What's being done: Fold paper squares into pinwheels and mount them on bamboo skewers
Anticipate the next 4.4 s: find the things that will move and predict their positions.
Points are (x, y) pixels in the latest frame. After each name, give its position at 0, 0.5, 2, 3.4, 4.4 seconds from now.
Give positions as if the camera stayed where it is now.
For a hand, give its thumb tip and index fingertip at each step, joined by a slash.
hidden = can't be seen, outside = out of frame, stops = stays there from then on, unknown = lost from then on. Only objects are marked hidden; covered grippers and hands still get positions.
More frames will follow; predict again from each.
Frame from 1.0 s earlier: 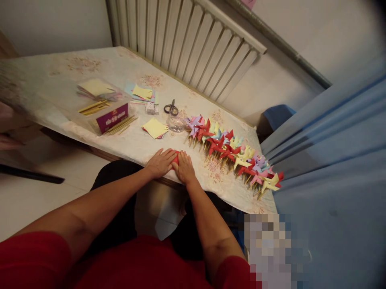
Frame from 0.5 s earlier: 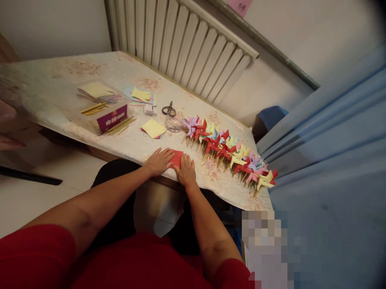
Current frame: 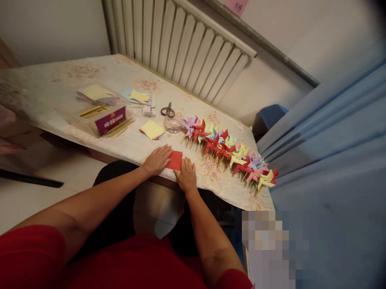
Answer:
left hand: (169, 160)/(173, 151) (175, 164)/(179, 157) (172, 165)/(178, 158) stops
right hand: (175, 169)/(183, 159) (176, 169)/(183, 159) (174, 177)/(178, 166) stops

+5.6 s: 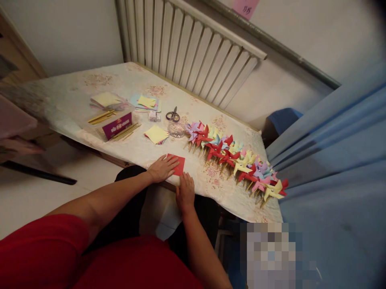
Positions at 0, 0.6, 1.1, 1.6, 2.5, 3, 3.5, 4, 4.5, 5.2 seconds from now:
left hand: (174, 170)/(179, 164) (174, 170)/(180, 164) (175, 170)/(180, 164) (175, 170)/(180, 164) (175, 171)/(181, 163) (173, 171)/(180, 162) (172, 169)/(177, 161) (170, 165)/(176, 159) (168, 168)/(174, 160) (167, 160)/(171, 154)
right hand: (179, 187)/(179, 175) (182, 186)/(182, 176) (173, 181)/(177, 169) (176, 187)/(177, 175) (176, 169)/(177, 161) (172, 171)/(178, 160) stops

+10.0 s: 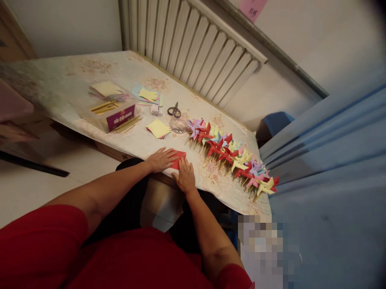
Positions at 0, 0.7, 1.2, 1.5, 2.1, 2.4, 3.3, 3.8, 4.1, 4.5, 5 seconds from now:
left hand: (172, 163)/(179, 158) (172, 163)/(179, 158) (173, 163)/(179, 158) (173, 163)/(179, 158) (173, 165)/(180, 157) (172, 163)/(178, 157) (169, 165)/(172, 155) (164, 165)/(167, 153) (161, 163)/(164, 154) stops
right hand: (173, 172)/(179, 160) (176, 179)/(182, 167) (168, 177)/(174, 164) (171, 177)/(175, 166) (171, 164)/(178, 154) (174, 162)/(178, 153) (170, 164)/(179, 154) (172, 170)/(181, 159) (177, 178)/(186, 166) (181, 181)/(187, 169) (197, 175)/(195, 168)

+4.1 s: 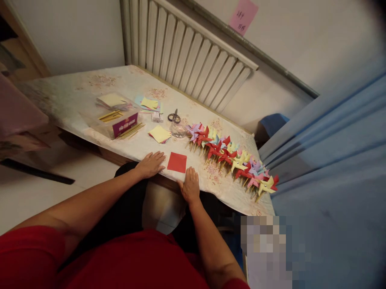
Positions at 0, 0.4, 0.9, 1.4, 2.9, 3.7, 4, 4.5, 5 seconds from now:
right hand: (179, 180)/(187, 169) (183, 183)/(189, 172) (198, 176)/(196, 170) (204, 176)/(203, 171) (203, 176)/(203, 172) (202, 177)/(202, 173) (202, 177)/(201, 173) (199, 177)/(200, 174) (199, 177)/(199, 175)

